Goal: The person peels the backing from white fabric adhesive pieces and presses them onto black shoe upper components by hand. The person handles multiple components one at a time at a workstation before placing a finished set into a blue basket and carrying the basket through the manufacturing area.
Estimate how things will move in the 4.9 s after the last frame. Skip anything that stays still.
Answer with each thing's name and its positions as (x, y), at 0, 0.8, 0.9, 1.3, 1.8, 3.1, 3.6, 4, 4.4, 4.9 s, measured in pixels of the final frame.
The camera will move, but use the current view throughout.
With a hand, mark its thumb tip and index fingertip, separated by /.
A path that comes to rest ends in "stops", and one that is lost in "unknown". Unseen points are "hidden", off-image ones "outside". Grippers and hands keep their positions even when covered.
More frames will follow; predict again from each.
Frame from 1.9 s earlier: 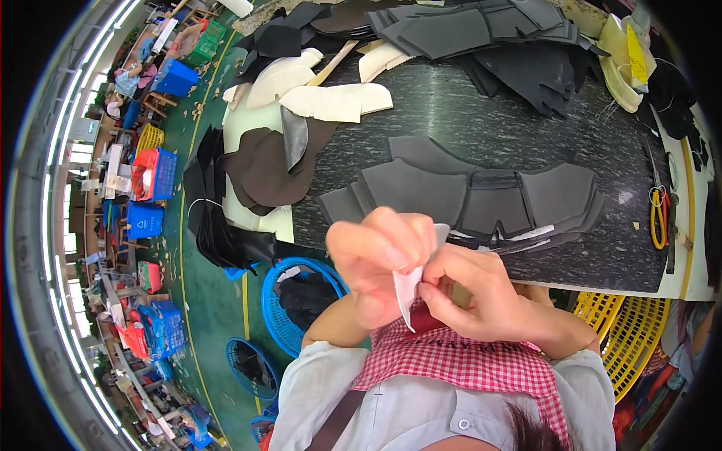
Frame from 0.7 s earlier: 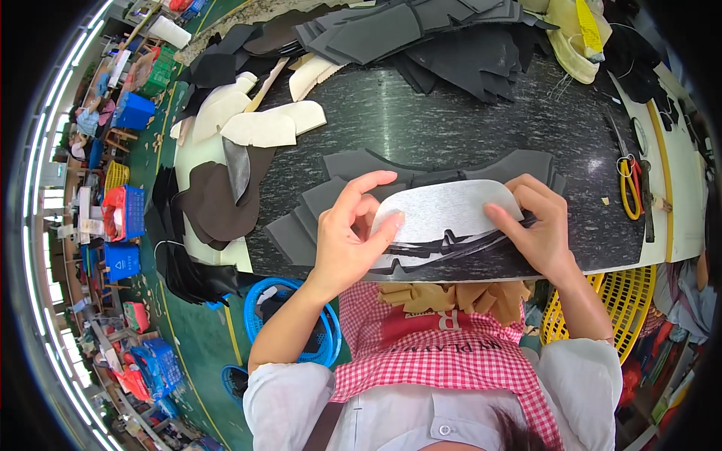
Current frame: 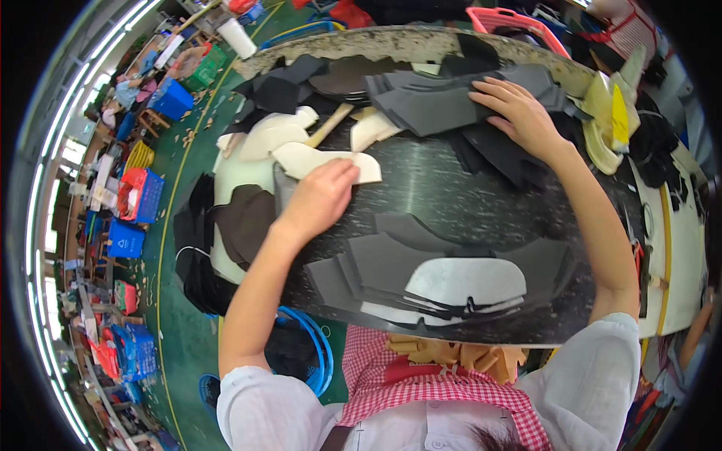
stack of black shoe uppers: (440, 276) (440, 276) (440, 276) (440, 276) (440, 276) (430, 231) (255, 365) (287, 346) stops
black shoe upper: (468, 99) (485, 260) (485, 260) (485, 260) (485, 260) (431, 232) (250, 366) hidden hidden hidden
black shoe upper: hidden hidden hidden hidden hidden (451, 111) (463, 93) (462, 276) (454, 281) (413, 248)
white adhesive piece: (316, 161) (418, 230) (459, 281) (448, 357) (433, 353) (445, 210) hidden hidden hidden hidden
white adhesive piece: hidden hidden hidden hidden hidden hidden hidden (321, 176) (334, 164) (345, 178)
left hand: (347, 187)/(353, 170) (426, 279)/(447, 259) (426, 316)/(446, 272) (440, 365)/(438, 336) (452, 395)/(474, 348) (362, 264)/(379, 216) (225, 378)/(215, 386) (303, 254)/(291, 233) (365, 180)/(365, 168) (322, 149)/(325, 149)
right hand: (493, 114)/(480, 92) (450, 300)/(450, 290) (463, 301)/(467, 300) (449, 343)/(462, 346) (460, 385)/(472, 364) (499, 230)/(485, 164) (501, 85)/(482, 69) (490, 304)/(470, 290) (465, 314)/(457, 292) (381, 228)/(371, 195)

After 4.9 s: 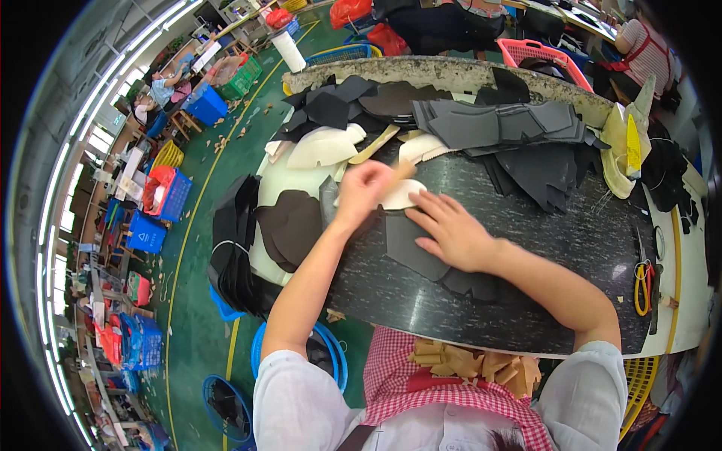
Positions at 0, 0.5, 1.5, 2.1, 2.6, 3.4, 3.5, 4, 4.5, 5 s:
black shoe upper: (451, 262) (496, 268) stops
black shoe upper: hidden hidden hidden hidden hidden (523, 136) (523, 136) (523, 136) (523, 136) (507, 125)
white adhesive piece: (393, 194) (408, 229) (511, 227) (513, 279) (479, 267) (488, 331) (500, 346) (487, 313) (493, 280) (489, 282)
left hand: (373, 165)/(375, 166) (450, 279)/(462, 238) (478, 253)/(487, 214) (480, 263)/(492, 245) (461, 261)/(472, 248) (468, 411)/(480, 374) (452, 401)/(472, 348) (463, 312)/(469, 278) (469, 276)/(479, 248) (391, 210)/(398, 192)
right hand: (422, 243)/(416, 212) (470, 255)/(471, 272) (545, 281)/(542, 290) (504, 300)/(509, 301) (506, 311)/(512, 312) (486, 412)/(487, 323) (493, 408)/(488, 333) (515, 318)/(511, 289) (510, 278)/(518, 240) (511, 141)/(504, 123)

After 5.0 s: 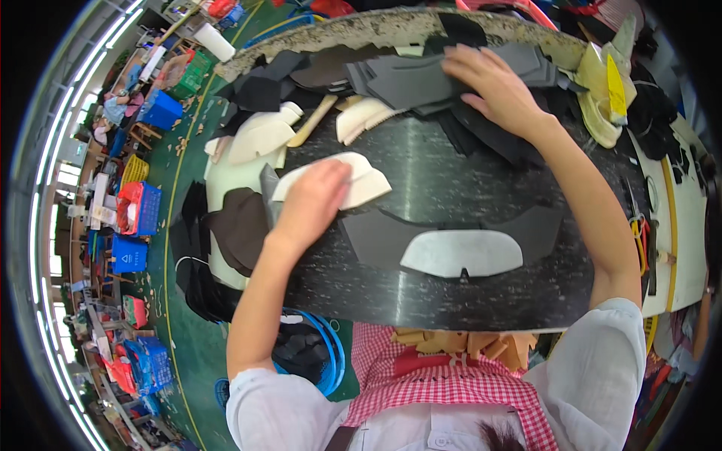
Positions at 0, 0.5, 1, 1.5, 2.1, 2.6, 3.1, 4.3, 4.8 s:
black shoe upper: (457, 74) (466, 246) (474, 244) (474, 244) (474, 244) (474, 244) (474, 244) (474, 244) hidden
black shoe upper: hidden hidden (466, 73) (466, 73) (466, 73) (466, 73) (466, 73) (501, 207) (472, 244)
white adhesive piece: (322, 175) (354, 189) (428, 293) (431, 296) (470, 319) (358, 312) (480, 257) (454, 261) hidden
white adhesive piece: hidden hidden hidden hidden (316, 164) (316, 164) (316, 164) (312, 166) (350, 198)
left hand: (340, 190)/(344, 168) (357, 210)/(364, 196) (435, 336)/(463, 263) (397, 261)/(420, 218) (483, 346)/(469, 304) (274, 258)/(309, 284) (450, 268)/(447, 221) (332, 179)/(335, 158) (368, 208)/(394, 184)
right hand: (468, 91)/(457, 72) (464, 289)/(460, 254) (455, 320)/(455, 320) (484, 296)/(479, 303) (471, 316)/(473, 317) (479, 375)/(486, 357) (520, 258)/(534, 260) (479, 232)/(468, 205) (467, 270)/(449, 249)

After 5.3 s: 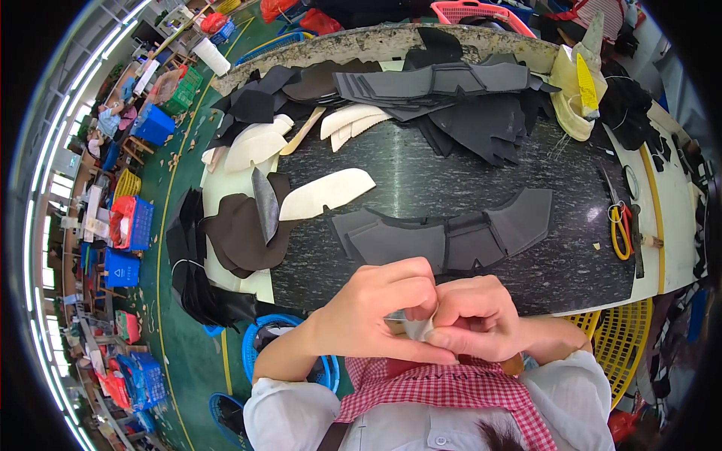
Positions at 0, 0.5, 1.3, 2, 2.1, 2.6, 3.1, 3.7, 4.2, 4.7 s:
black shoe upper: (449, 79) (449, 79) (449, 79) (449, 79) (449, 79) (449, 79) (443, 80) (472, 227) stops
white adhesive piece: (415, 325) (455, 296) (451, 313) (482, 242) (483, 243) (455, 242) (470, 246) hidden hidden hidden
white adhesive piece: (326, 193) (326, 193) (326, 193) (326, 193) (326, 193) (326, 193) (313, 189) (413, 265) (417, 251) (415, 225)
left hand: (439, 357)/(424, 316) (452, 316)/(435, 308) (479, 380)/(484, 339) (444, 261)/(447, 212) (444, 263)/(455, 225) (343, 201)/(340, 187) (330, 197)/(329, 188) (416, 307)/(431, 245) (429, 284)/(444, 223) (322, 160)/(313, 131)
right hand: (430, 341)/(437, 339) (460, 319)/(462, 314) (483, 361)/(466, 321) (501, 235)/(498, 193) (500, 238)/(497, 203) (476, 268)/(470, 216) (476, 112)/(464, 91) (447, 282)/(449, 289) (461, 264)/(455, 273) (482, 264)/(471, 273)

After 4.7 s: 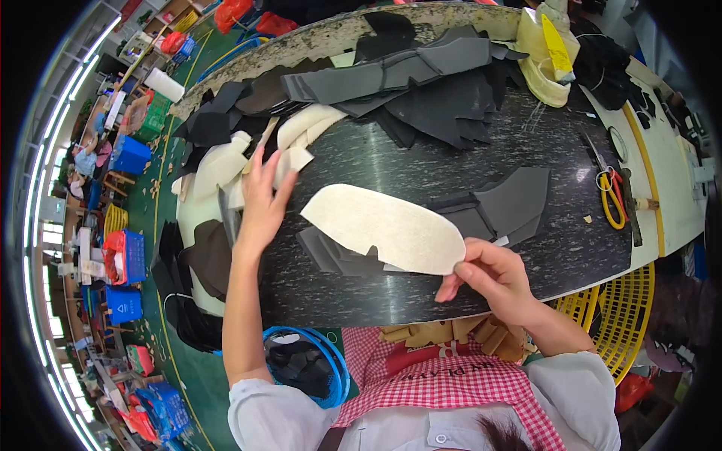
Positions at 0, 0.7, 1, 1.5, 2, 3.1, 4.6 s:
black shoe upper: (397, 70) (397, 70) (397, 70) (397, 70) (397, 70) (412, 77) (460, 218)
white adhesive piece: (384, 229) (404, 250) (391, 291) (481, 229) (468, 219) (461, 226) hidden
white adhesive piece: hidden (283, 171) (283, 171) (283, 171) (283, 171) (306, 197) (380, 293)
left hand: (291, 170)/(278, 143) (362, 232)/(364, 218) (380, 313)/(362, 288) (436, 248)/(435, 200) (423, 233)/(431, 205) (321, 196)/(306, 202) (387, 328)/(367, 252)
right hand: (462, 259)/(453, 269) (488, 289)/(493, 297) (471, 364)/(452, 313) (502, 224)/(506, 181) (500, 220)/(491, 189) (428, 108)/(421, 99) (408, 316)/(430, 309)

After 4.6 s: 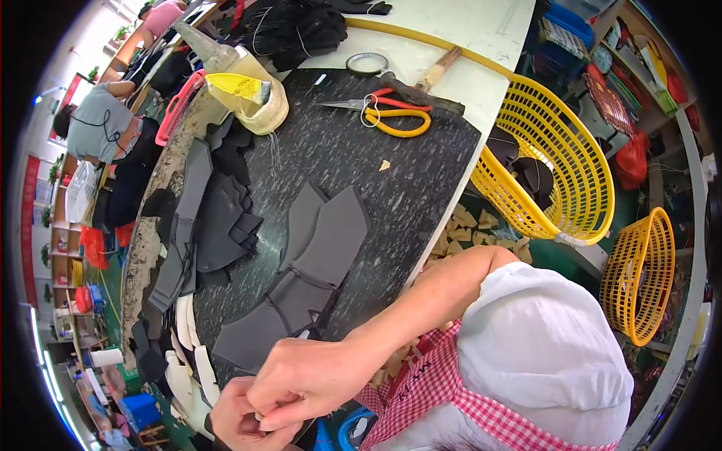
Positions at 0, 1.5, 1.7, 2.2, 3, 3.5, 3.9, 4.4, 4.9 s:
black shoe upper: hidden (188, 236) (188, 236) (188, 236) (182, 240) (280, 301) (278, 316) stops
white adhesive piece: (259, 419) (235, 448) (334, 399) (313, 296) (307, 299) hidden hidden hidden hidden
white adhesive piece: hidden (211, 381) (211, 381) (211, 381) (210, 370) (229, 398) (247, 345) (272, 381) (368, 363)
white adhesive piece: hidden hidden hidden hidden hidden (230, 374) (209, 390) (198, 384) (198, 384)
left hand: (286, 431)/(249, 394) outside (381, 427)/(326, 396) (293, 325)/(263, 301) (221, 367)/(209, 365) (239, 403)/(230, 396) (238, 394)/(218, 386) (240, 396)/(244, 385) (382, 373)/(337, 343)
right hand: (273, 425)/(293, 405) (398, 387)/(399, 380) (388, 376)/(384, 356) (342, 276)/(353, 261) (203, 249)/(177, 246) (329, 322)/(297, 307) (284, 339)/(300, 338) (341, 364)/(361, 358) (382, 359)/(382, 346)

